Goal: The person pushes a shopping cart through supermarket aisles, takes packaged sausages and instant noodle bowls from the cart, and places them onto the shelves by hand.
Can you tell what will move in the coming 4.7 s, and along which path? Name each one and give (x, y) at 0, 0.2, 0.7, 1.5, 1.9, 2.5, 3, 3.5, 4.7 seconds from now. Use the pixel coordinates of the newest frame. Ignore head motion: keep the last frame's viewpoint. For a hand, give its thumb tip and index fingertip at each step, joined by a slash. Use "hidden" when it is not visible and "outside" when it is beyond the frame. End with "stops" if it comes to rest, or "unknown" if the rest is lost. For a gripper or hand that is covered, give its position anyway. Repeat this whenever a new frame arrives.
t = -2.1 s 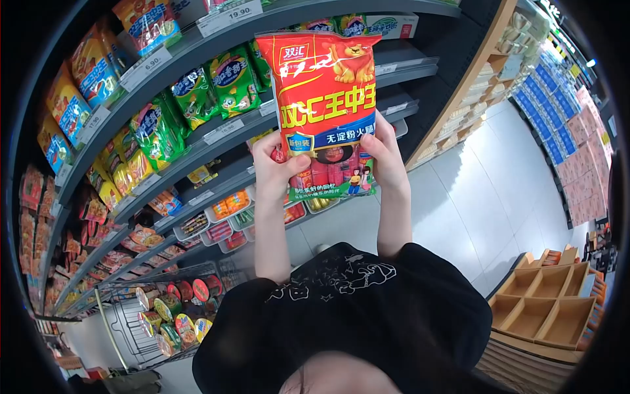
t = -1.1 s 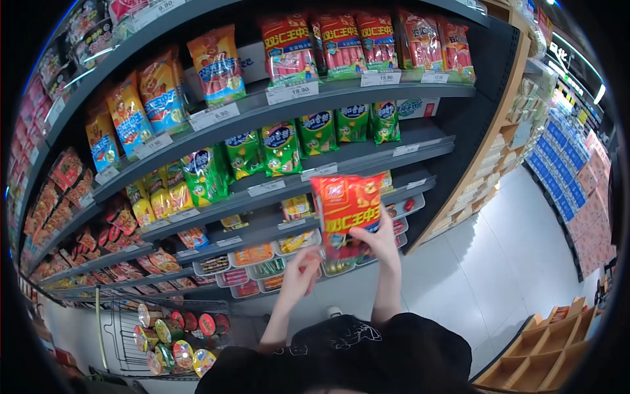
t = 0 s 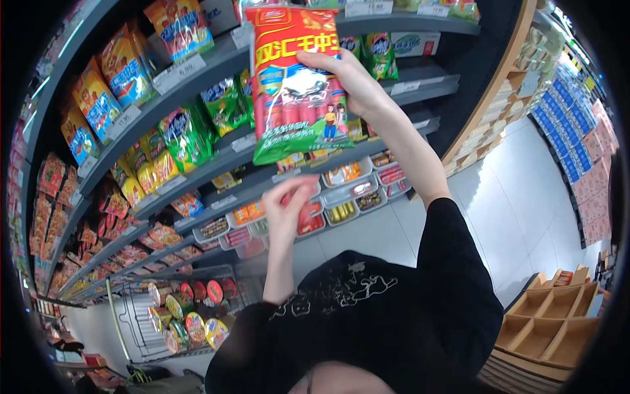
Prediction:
red and green bag of ham sausages: (297, 84) (281, 128) (285, 133) (312, 154) (316, 140) outside outside outside hidden
small red sausage snack: (289, 198) (305, 198) (308, 209) (327, 213) (327, 212) (300, 216) (295, 219) (267, 198) hidden
left hand: (308, 184)/(313, 180) (328, 179)/(333, 182) (322, 188)/(329, 194) (344, 196)/(347, 204) (342, 199)/(347, 203) (316, 204)/(322, 202) (309, 206)/(316, 202) (283, 183)/(281, 180) outside
right hand: (303, 54)/(295, 56) (283, 93)/(275, 95) (290, 100)/(280, 98) (325, 130)/(311, 135) (332, 122)/(325, 118) outside outside (247, 21)/outside (292, 11)/outside

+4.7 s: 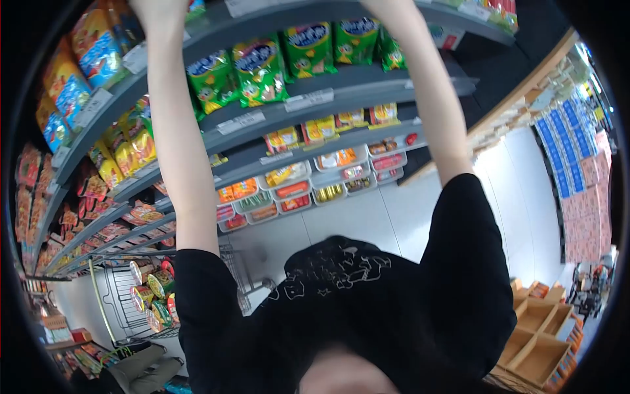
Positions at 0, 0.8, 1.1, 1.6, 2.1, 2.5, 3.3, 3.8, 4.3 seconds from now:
wire shopping cart: (148, 295) (148, 295) (148, 295) (148, 295) (148, 295) (148, 295) (125, 326) (108, 323) (105, 320)
right hand: outside (402, 158)/(398, 150) (406, 143)/(406, 141) (405, 141)/(405, 140) (295, 276)/(283, 275) (219, 328)/(212, 327) (186, 346)/(179, 341) (148, 343)/(145, 336) (124, 325)/(125, 315)

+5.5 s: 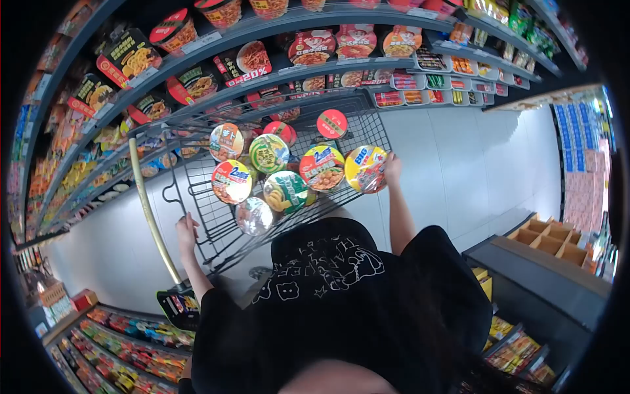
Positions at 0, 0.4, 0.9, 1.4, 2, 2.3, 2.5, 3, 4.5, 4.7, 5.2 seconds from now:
wire shopping cart: (276, 177) (266, 171) (249, 176) stops
red instant rice tub with yellow label: (332, 124) (332, 124) (315, 116) (293, 122) (288, 141) (271, 150) (266, 151) (279, 147) (150, 20) (158, 18) (158, 18)
left hand: (188, 212)/(196, 226) (180, 216)/(185, 221) (181, 215)/(167, 214) (305, 155)/(270, 107) (261, 146)/(259, 119) (235, 160)/(259, 129) (228, 153)/(275, 128) (252, 159)/(256, 127) (259, 164)/(247, 142) (262, 173)/(253, 153) (273, 182)/(267, 166)
right hand: (391, 152)/(388, 155) (358, 117)/(360, 112) (323, 119)/(329, 120) (333, 125)/(326, 124) (311, 141)/(334, 92) (303, 172)/(332, 93) (290, 200)/(321, 98) (303, 187)/(323, 100) (154, 17)/outside (202, 8)/outside (252, 43)/(244, 31)

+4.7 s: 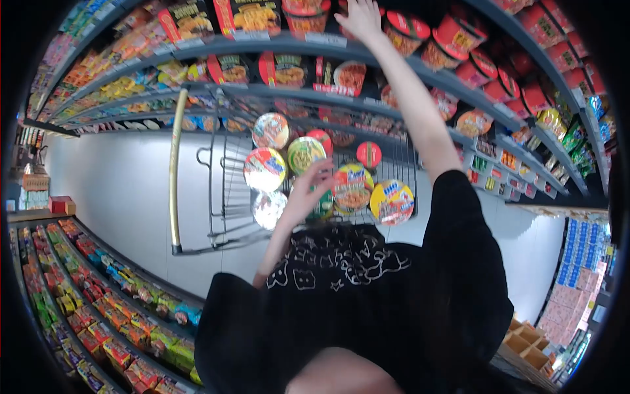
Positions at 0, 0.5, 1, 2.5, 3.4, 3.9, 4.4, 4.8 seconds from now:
red instant rice tub with pink label: (368, 154) (368, 154) (368, 160) (372, 180) (481, 130) (500, 63) (492, 59) (492, 59)
left hand: (333, 183)/(330, 162) (330, 194)/(330, 178) (324, 207)/(323, 197) (355, 218)/(344, 160) (352, 193)/(350, 162) (358, 197)/(358, 167) (353, 194)/(354, 170) (339, 185)/(337, 168)
right hand: (340, 8)/outside (372, 66)/(373, 53) (371, 164)/(382, 162) (401, 159)/(396, 152) (467, 137)/(496, 133) (492, 62)/(519, 65) (489, 81)/(507, 83) (342, 144)/(345, 142)

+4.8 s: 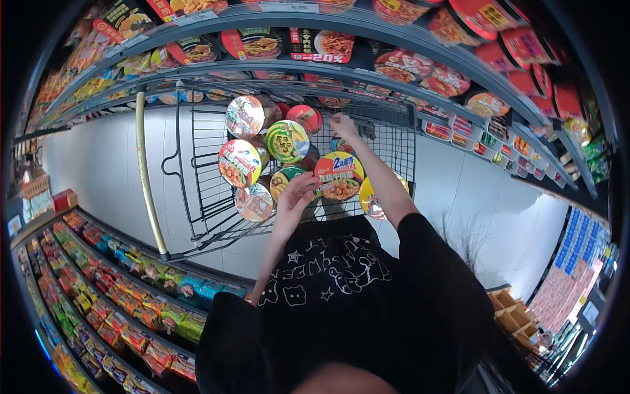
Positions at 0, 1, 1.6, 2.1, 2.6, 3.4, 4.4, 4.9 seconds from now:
red instant rice tub with yellow label: (304, 119) (367, 125) (323, 183) (299, 245) (334, 168) hidden hidden hidden
red instant rice tub with pink label: hidden (311, 119) (311, 119) (311, 119) (311, 119) (311, 119) (316, 119) (369, 124)
light green lidded noodle bowl: (286, 141) (295, 135) (291, 140) (291, 140) (291, 140) (291, 140) (295, 125) (320, 119)
left hand: (314, 195)/(312, 173) (318, 145)/(307, 111) (299, 197)/(312, 155) (257, 236)/(284, 187) (293, 231)/(271, 188) (295, 211)/(298, 191) (309, 139)/(295, 108) (323, 134)/(323, 107)
right hand: (330, 121)/(333, 117) (383, 136)/(388, 133) (375, 150)/(352, 129) (350, 240)/(345, 180) (329, 165)/(397, 101) (351, 1)/outside (323, 124)/(329, 121) (384, 130)/(389, 126)

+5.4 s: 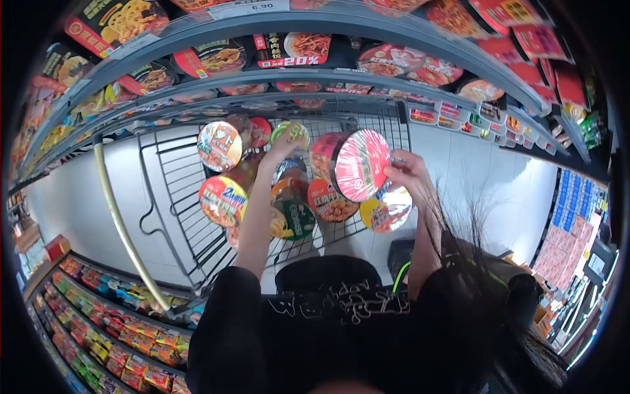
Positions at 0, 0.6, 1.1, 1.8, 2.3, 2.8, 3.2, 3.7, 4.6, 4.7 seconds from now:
red instant rice tub with pink label: (352, 164) (293, 275) (366, 261) (586, 96) (575, 90) hidden hidden hidden hidden hidden
white and orange lidded noodle bowl: (219, 146) (219, 146) (219, 146) (219, 146) (219, 146) (219, 145) (236, 134) (328, 118) (301, 145) (297, 144)
left hand: (303, 145)/(296, 124) (312, 276)/(246, 248) (359, 282)/(330, 235) (363, 255)/(362, 226) (338, 251)/(332, 228) (227, 172)/(198, 157) (210, 158)/(196, 144) (220, 216)/(215, 203) (271, 144)/(242, 115) (291, 159)/(265, 125)
right hand: (386, 169)/(386, 163) (327, 264)/(345, 209) (361, 263)/(406, 209) (568, 78)/(590, 94) (515, 119)/(527, 121) (239, 129)/(241, 119) (239, 134)/(243, 117) (333, 130)/(338, 115) (296, 118)/(306, 111) (300, 110)/(307, 108)

